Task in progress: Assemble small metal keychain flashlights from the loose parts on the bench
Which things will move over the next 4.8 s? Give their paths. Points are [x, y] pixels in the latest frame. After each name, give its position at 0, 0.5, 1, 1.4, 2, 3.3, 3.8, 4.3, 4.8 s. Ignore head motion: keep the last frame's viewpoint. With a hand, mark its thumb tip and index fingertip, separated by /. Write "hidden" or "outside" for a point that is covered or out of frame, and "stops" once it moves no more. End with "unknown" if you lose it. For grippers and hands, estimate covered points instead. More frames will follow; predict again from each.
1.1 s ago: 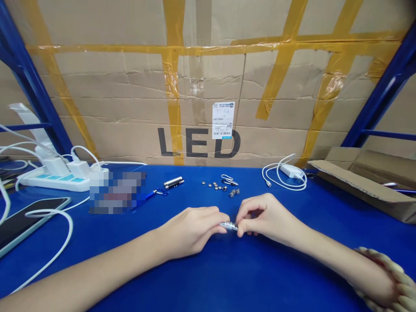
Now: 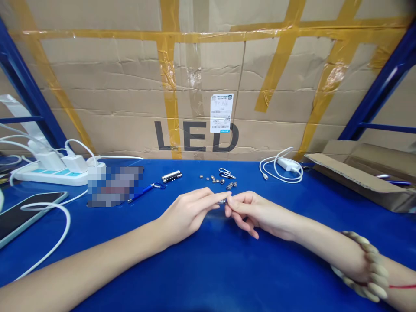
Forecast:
left hand: [214, 204]/[230, 198] [213, 197]/[223, 192] [216, 202]/[225, 204] [216, 207]/[218, 212] [214, 203]/[219, 203] [217, 207]/[224, 204] stops
right hand: [224, 199]/[226, 217] [230, 199]/[225, 196] [231, 200]/[225, 203] [227, 206]/[228, 209] [225, 202]/[226, 206] [224, 204]/[228, 207] stops

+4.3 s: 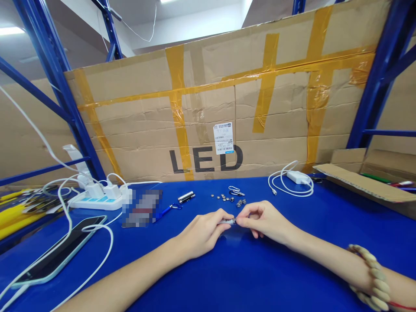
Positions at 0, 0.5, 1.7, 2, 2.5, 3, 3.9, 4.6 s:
silver flashlight body: [228, 222] [228, 222] [228, 222] [229, 222] [229, 222] [228, 222] [228, 221] [234, 236]
small metal end cap: [235, 221] [235, 221] [235, 221] [235, 221] [235, 221] [235, 221] [236, 220] [242, 235]
left hand: [228, 225]/[234, 222] [228, 224]/[234, 222] [228, 225]/[234, 222] [228, 225]/[234, 222] [228, 225]/[234, 222] [228, 225]/[234, 222] [228, 225]/[233, 222] [233, 239]/[234, 244]
right hand: [232, 221]/[239, 224] [233, 222]/[239, 224] [233, 224]/[239, 225] [233, 225]/[238, 225] [233, 225]/[239, 225] [233, 225]/[239, 225] [233, 221]/[238, 225] [239, 234]/[243, 236]

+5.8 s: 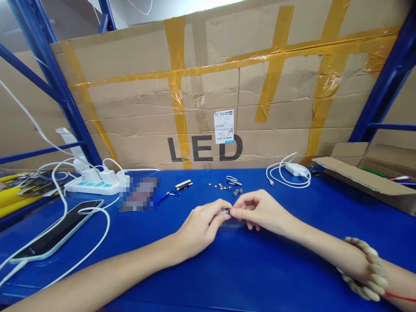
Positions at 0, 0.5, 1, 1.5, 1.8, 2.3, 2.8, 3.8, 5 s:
silver flashlight body: [224, 211] [221, 203] [222, 208] [224, 208] [223, 209] [223, 207] [225, 209] [223, 208] [211, 194]
small metal end cap: [229, 211] [225, 203] [228, 208] [228, 209] [229, 210] [228, 207] [230, 209] [229, 208] [212, 225]
left hand: [226, 213]/[234, 214] [221, 205]/[228, 204] [224, 210]/[228, 209] [225, 210]/[230, 214] [225, 210]/[230, 215] [224, 208]/[233, 210] [224, 210]/[231, 213] [224, 211]/[232, 211] [214, 194]/[219, 199]
right hand: [227, 214]/[232, 214] [237, 209]/[229, 203] [236, 210]/[230, 206] [236, 210]/[229, 209] [237, 210]/[229, 210] [235, 209]/[227, 208] [229, 212]/[236, 214] [226, 212]/[232, 213] [223, 240]/[213, 229]

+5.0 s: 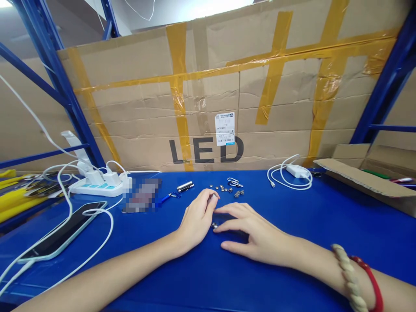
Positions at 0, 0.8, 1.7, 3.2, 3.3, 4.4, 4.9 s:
small metal end cap: [214, 226] [216, 220] [229, 209] [229, 213] [229, 213] [227, 220] [228, 219]
right hand: [224, 241]/[215, 230] [224, 237]/[211, 227] [229, 220]/[223, 209] [231, 219]/[223, 211] [231, 218]/[223, 211] [230, 222]/[227, 220] [230, 223]/[226, 219]

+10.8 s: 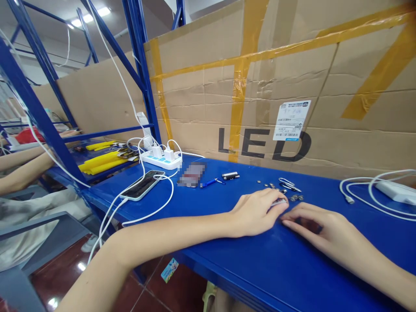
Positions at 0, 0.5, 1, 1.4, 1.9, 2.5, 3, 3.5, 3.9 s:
silver flashlight body: [278, 202] [279, 204] [284, 205] [284, 205] [284, 220] [281, 201] [279, 204] [277, 202] [276, 201]
small metal end cap: [289, 215] [290, 210] [296, 205] [309, 207] [330, 265] [330, 265] [312, 227] [304, 226] hidden
silver button battery: hidden hidden hidden hidden [297, 236] [297, 236] [297, 236] [294, 228] [292, 222]
left hand: [287, 204]/[289, 206] [288, 206]/[289, 207] [288, 210]/[291, 209] [291, 209]/[295, 209] [289, 215]/[288, 227] [285, 204]/[289, 208] [289, 208]/[290, 209] [284, 204]/[291, 208] [283, 204]/[291, 206]
right hand: [284, 222]/[281, 224] [296, 212]/[290, 210] [301, 207]/[294, 206] [302, 203]/[296, 206] [286, 221]/[286, 226] [324, 287]/[299, 253] [298, 231]/[296, 223] [287, 229]/[282, 223] [292, 223]/[288, 223]

